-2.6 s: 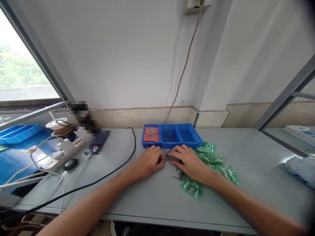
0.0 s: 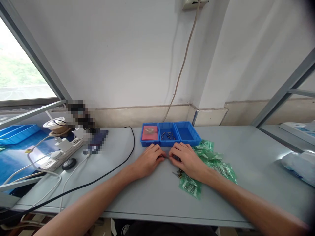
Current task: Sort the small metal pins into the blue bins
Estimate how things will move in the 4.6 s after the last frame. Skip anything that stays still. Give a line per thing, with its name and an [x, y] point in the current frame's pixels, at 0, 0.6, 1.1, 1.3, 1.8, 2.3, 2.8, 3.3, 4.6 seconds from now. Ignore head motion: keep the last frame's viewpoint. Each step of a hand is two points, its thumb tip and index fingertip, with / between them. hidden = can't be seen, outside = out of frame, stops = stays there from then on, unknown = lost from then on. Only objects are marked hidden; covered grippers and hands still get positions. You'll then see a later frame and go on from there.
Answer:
small metal pin: hidden [168, 156] [168, 154] [168, 155] [168, 154] [167, 154] [167, 153] [167, 154] [175, 142]
small metal pin: [165, 157] [164, 156] [165, 154] [164, 155] [165, 154] [164, 154] [164, 154] [164, 154] [163, 149]
left hand: [164, 157]/[165, 159] [164, 156]/[164, 157] [164, 155]/[166, 155] [164, 154]/[166, 154] [165, 155]/[167, 155] [164, 154]/[166, 155] [165, 154]/[165, 154] [165, 154]/[165, 154] [161, 149]/[162, 151]
right hand: [172, 156]/[173, 160] [172, 155]/[171, 158] [172, 154]/[171, 157] [172, 155]/[171, 157] [172, 154]/[171, 156] [171, 155]/[169, 157] [171, 153]/[170, 156] [170, 154]/[169, 156] [178, 141]/[174, 141]

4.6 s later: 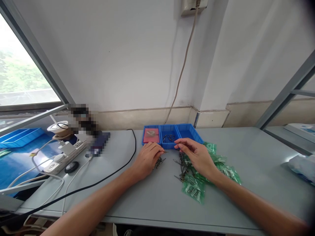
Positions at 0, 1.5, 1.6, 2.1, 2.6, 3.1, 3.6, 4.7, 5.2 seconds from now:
small metal pin: [176, 144] [180, 140] [179, 141] [178, 141] [174, 146] [178, 141] [173, 150] [173, 151] [181, 141]
right hand: [179, 144]/[175, 143] [180, 140]/[175, 139] [179, 141]/[175, 139] [179, 142]/[177, 144] [176, 147]/[177, 147] [179, 142]/[177, 146] [175, 149]/[176, 152] [175, 150]/[176, 153] [181, 140]/[183, 143]

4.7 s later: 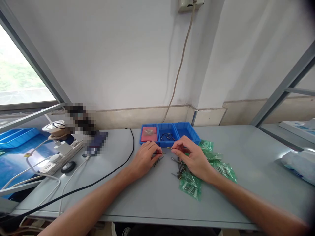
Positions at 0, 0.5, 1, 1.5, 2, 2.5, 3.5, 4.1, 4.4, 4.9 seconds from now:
small metal pin: [170, 149] [178, 139] [171, 149] [172, 147] [173, 145] [176, 140] [174, 141] [166, 153] stops
right hand: [173, 148]/[174, 151] [178, 138]/[180, 141] [173, 149]/[174, 150] [174, 151]/[175, 155] [174, 146]/[173, 145] [177, 139]/[174, 143] [175, 141]/[173, 147] [171, 149]/[169, 154] [171, 150]/[169, 154] [170, 152]/[169, 157]

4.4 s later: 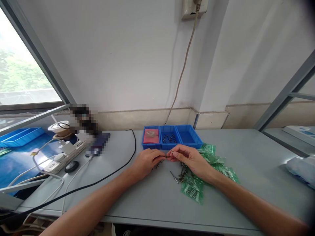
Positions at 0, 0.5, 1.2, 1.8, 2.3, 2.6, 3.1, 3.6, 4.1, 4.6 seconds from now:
small metal pin: [168, 155] [169, 157] [169, 157] [169, 158] [169, 159] [169, 159] [169, 158] [176, 143] stops
left hand: [165, 158]/[166, 158] [166, 159]/[166, 159] [165, 160]/[168, 160] [166, 161]/[167, 163] [167, 162]/[164, 165] [167, 161]/[164, 165] [167, 160]/[163, 165] [164, 156]/[166, 155] [164, 157]/[163, 158] [164, 155]/[165, 155]
right hand: [173, 152]/[171, 157] [172, 154]/[171, 159] [172, 154]/[173, 161] [171, 156]/[172, 163] [170, 158]/[171, 165] [171, 159]/[171, 165] [170, 158]/[170, 164] [177, 144]/[177, 150] [179, 143]/[177, 146] [179, 143]/[177, 146]

